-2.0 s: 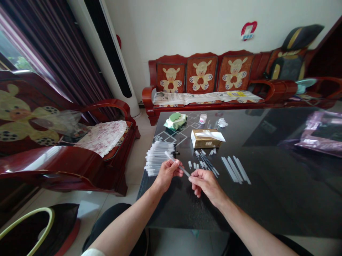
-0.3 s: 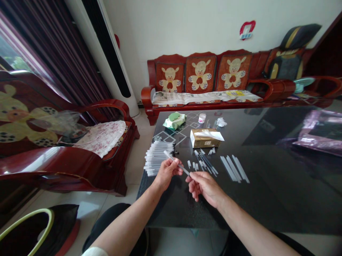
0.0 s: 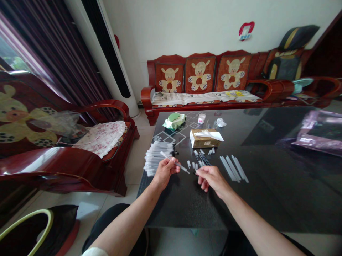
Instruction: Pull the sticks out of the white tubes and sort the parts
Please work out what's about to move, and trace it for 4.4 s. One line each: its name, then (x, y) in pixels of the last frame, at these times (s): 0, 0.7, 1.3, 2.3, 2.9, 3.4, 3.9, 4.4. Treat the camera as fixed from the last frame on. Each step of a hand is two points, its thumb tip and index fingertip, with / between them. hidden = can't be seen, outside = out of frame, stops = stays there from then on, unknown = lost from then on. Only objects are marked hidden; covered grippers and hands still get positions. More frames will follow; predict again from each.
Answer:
translucent white pen tube: (174, 162) (178, 165) (172, 160) (192, 179) (193, 183) (191, 175) (193, 176) (193, 180)
left hand: (176, 158)/(178, 162) (179, 161)/(182, 164) (175, 158)/(177, 160) (184, 164)/(189, 168) (182, 162)/(187, 167) (179, 160)/(183, 163) (181, 161)/(185, 164) (183, 162)/(187, 167)
right hand: (197, 171)/(198, 176) (194, 172)/(195, 182) (214, 168)/(216, 174) (190, 173)/(188, 184) (190, 173)/(184, 184) (187, 172)/(188, 178) (189, 172)/(189, 183) (191, 172)/(185, 185)

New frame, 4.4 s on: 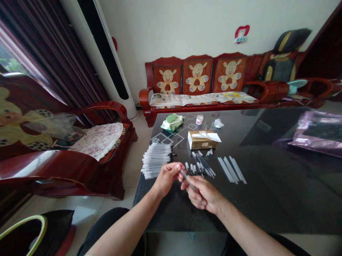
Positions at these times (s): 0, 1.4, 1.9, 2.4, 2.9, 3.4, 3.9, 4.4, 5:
translucent white pen tube: (190, 183) (189, 180) (189, 184) (187, 181) (189, 186) (228, 166) hidden hidden hidden
left hand: (180, 164)/(184, 169) (180, 164)/(184, 168) (179, 164)/(183, 169) (177, 163)/(181, 167) (162, 153)/(165, 155) (176, 163)/(175, 165) (181, 165)/(181, 167) (176, 162)/(176, 155) (170, 172)/(173, 171)
right hand: (189, 175)/(183, 188) (188, 176)/(187, 187) (189, 177)/(181, 190) (185, 176)/(183, 186) (187, 183)/(189, 189) (223, 161)/(225, 166) (218, 161)/(219, 164) (194, 178)/(192, 180) (191, 181)/(190, 185)

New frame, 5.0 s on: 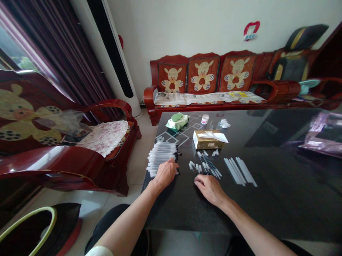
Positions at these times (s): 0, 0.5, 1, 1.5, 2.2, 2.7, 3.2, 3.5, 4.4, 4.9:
translucent white pen tube: (163, 174) (176, 178) (185, 157) (180, 164) (181, 163) (181, 164) (180, 163) (180, 164) (180, 164) (183, 166)
left hand: (176, 171)/(179, 170) (190, 181)/(193, 181) (183, 165)/(185, 166) (181, 161)/(185, 165) (182, 160)/(185, 165) (182, 160)/(185, 165) (181, 160)/(184, 165) (181, 160)/(184, 164) (181, 161)/(185, 164) (184, 163)/(187, 166)
right hand: (197, 181)/(195, 185) (193, 177)/(191, 185) (200, 170)/(195, 172) (197, 173)/(192, 183) (196, 174)/(193, 182) (194, 176)/(195, 180) (197, 173)/(192, 182) (194, 178)/(196, 182) (216, 171)/(218, 175) (199, 176)/(199, 184)

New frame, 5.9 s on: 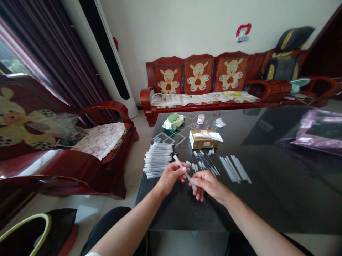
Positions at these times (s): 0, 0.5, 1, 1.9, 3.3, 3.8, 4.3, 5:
translucent white pen tube: (185, 172) (193, 182) (195, 181) (232, 166) hidden hidden hidden hidden
translucent white pen tube: hidden hidden hidden hidden (165, 177) (180, 173) (177, 164) (178, 164)
left hand: (185, 167)/(187, 166) (183, 164)/(189, 168) (168, 154)/(171, 158) (181, 164)/(182, 165) (177, 180)/(177, 178) (187, 176)/(188, 176) (179, 162)/(181, 164) (179, 161)/(181, 164)
right hand: (192, 178)/(192, 186) (192, 175)/(186, 186) (192, 178)/(193, 185) (227, 160)/(227, 161) (207, 166)/(206, 169) (193, 179)/(195, 185) (193, 173)/(190, 180) (192, 175)/(190, 182)

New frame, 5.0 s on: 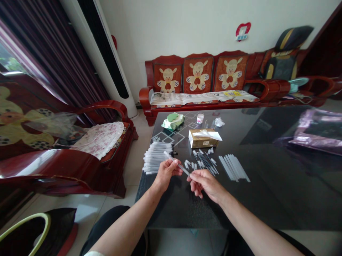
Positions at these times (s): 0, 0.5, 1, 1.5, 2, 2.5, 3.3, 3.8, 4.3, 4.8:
translucent white pen tube: (177, 164) (177, 163) (177, 162) (177, 163) (171, 159) (174, 162) (172, 159) (174, 161) (180, 167) (185, 171)
left hand: (178, 160)/(180, 164) (178, 160)/(180, 163) (178, 160)/(180, 163) (177, 160)/(180, 163) (173, 157)/(174, 160) (175, 159)/(177, 162) (173, 157)/(176, 159) (175, 159)/(178, 161) (181, 164)/(184, 166) (177, 159)/(181, 159)
right hand: (191, 174)/(189, 181) (190, 174)/(190, 179) (191, 173)/(189, 179) (191, 174)/(190, 180) (200, 172)/(202, 179) (203, 168)/(204, 173) (213, 165)/(214, 169) (208, 189)/(209, 190) (201, 165)/(202, 170) (191, 178)/(189, 185)

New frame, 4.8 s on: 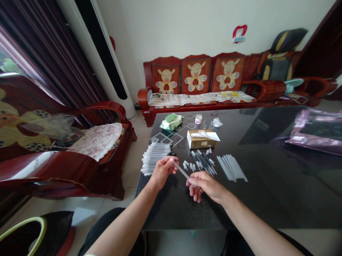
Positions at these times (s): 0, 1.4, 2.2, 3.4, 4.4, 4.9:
translucent white pen tube: (183, 172) (194, 178) (223, 166) hidden hidden hidden
translucent white pen tube: hidden hidden hidden (156, 171) (171, 181) (179, 169)
left hand: (175, 160)/(179, 160) (171, 157)/(174, 159) (182, 167)/(183, 168) (166, 169)/(169, 169) (182, 179)/(184, 178) (177, 164)/(180, 166)
right hand: (189, 179)/(187, 186) (190, 174)/(192, 183) (219, 161)/(222, 164) (206, 165)/(208, 168) (188, 183)/(186, 185) (189, 174)/(189, 177)

